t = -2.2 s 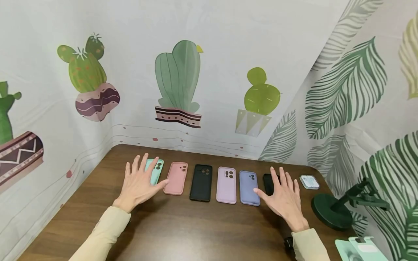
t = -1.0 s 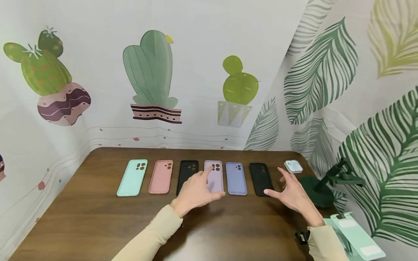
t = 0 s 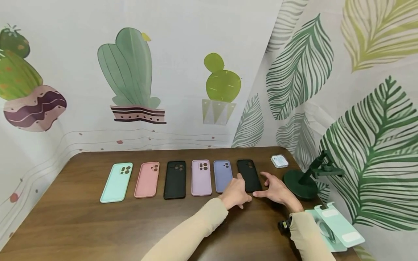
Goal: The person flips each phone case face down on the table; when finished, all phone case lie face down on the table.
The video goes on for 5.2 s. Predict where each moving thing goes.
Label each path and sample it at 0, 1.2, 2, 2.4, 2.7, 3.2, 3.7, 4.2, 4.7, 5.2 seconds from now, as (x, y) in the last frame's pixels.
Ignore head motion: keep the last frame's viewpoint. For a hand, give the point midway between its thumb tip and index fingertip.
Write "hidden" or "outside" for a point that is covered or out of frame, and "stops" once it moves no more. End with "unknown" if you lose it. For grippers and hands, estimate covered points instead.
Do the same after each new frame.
left hand: (246, 186) (249, 190) (260, 186) (262, 186) (261, 188) (253, 173) (252, 173) (250, 173) (250, 178) (250, 181)

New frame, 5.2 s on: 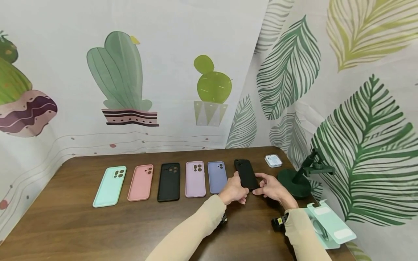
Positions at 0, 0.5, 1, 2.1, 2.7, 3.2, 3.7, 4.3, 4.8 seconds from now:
left hand: (243, 181) (244, 183) (233, 184) (216, 190) (218, 189) (228, 183) (225, 180) (218, 171) (215, 175)
right hand: (255, 185) (256, 185) (253, 180) (228, 186) (228, 183) (228, 182) (226, 185) stops

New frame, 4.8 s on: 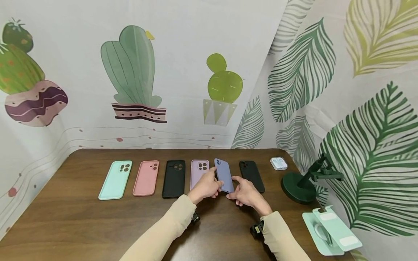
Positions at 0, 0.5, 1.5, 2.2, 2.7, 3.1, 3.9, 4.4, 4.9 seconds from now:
left hand: (221, 175) (222, 185) (210, 182) (197, 192) (197, 190) (202, 186) (206, 183) (204, 181) (202, 184)
right hand: (231, 188) (234, 189) (225, 186) (206, 188) (208, 187) (208, 186) (208, 182) (203, 184) (202, 188)

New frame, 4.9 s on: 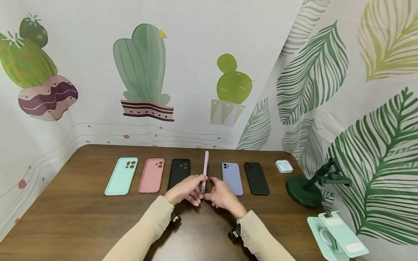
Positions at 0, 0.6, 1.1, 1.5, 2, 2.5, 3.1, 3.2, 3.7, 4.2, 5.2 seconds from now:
left hand: (207, 183) (200, 171) (200, 180) (203, 186) (202, 184) (177, 180) (171, 187) (171, 187) (173, 186) (174, 186) (177, 177)
right hand: (207, 187) (207, 188) (210, 188) (214, 188) (214, 187) (195, 191) (184, 190) (185, 190) (183, 189) (186, 188) (185, 185)

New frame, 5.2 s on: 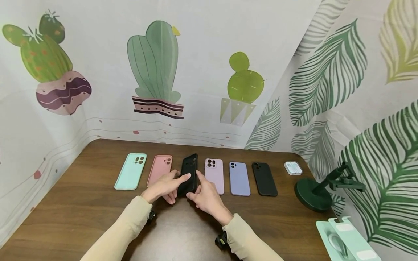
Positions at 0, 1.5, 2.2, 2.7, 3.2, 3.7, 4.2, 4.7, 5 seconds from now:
left hand: (185, 175) (184, 174) (181, 169) (179, 169) (176, 173) (178, 182) stops
right hand: (193, 183) (186, 187) (186, 188) (186, 188) (188, 189) stops

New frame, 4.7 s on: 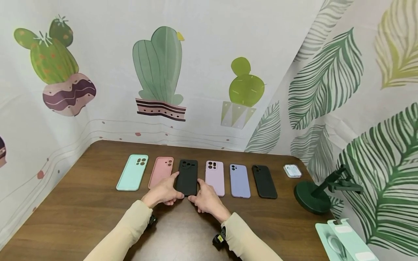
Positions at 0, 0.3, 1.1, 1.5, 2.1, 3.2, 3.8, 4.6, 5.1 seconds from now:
left hand: (181, 185) (178, 183) (152, 183) (153, 183) (153, 184) (160, 183) (155, 175) (150, 174) (149, 180)
right hand: (194, 188) (191, 187) (164, 189) (162, 189) (164, 185) (163, 183) (158, 186) stops

